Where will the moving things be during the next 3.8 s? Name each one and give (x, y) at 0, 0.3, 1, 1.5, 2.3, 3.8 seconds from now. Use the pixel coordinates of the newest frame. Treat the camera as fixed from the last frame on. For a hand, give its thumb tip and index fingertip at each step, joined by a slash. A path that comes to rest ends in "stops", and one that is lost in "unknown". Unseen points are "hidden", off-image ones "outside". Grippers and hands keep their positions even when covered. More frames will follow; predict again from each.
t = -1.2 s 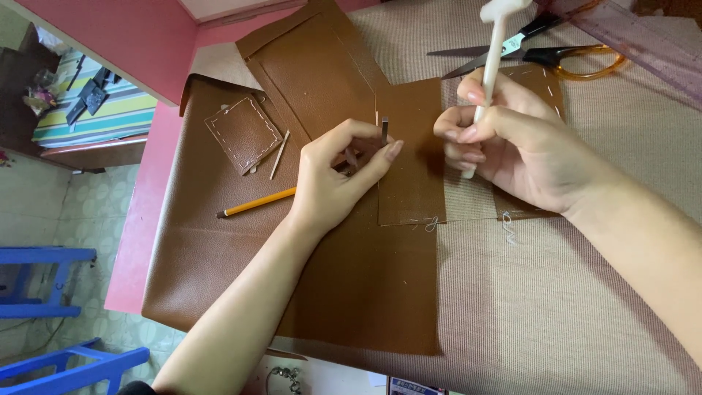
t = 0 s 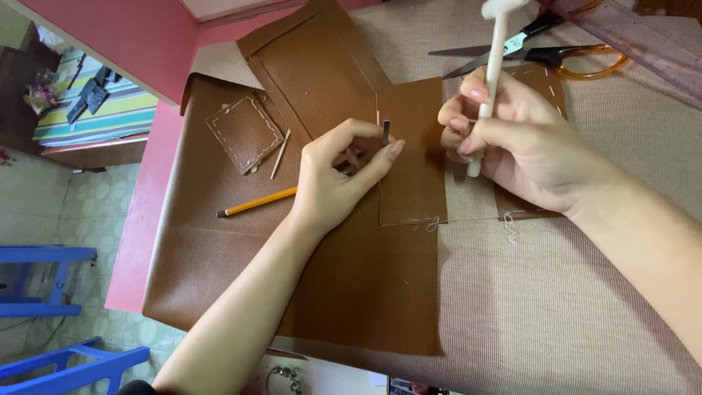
right hand: (466, 150)/(486, 107) (475, 155)/(487, 107) (467, 151)/(484, 108) (464, 156)/(484, 106) (481, 144)/(503, 94) (473, 140)/(500, 96)

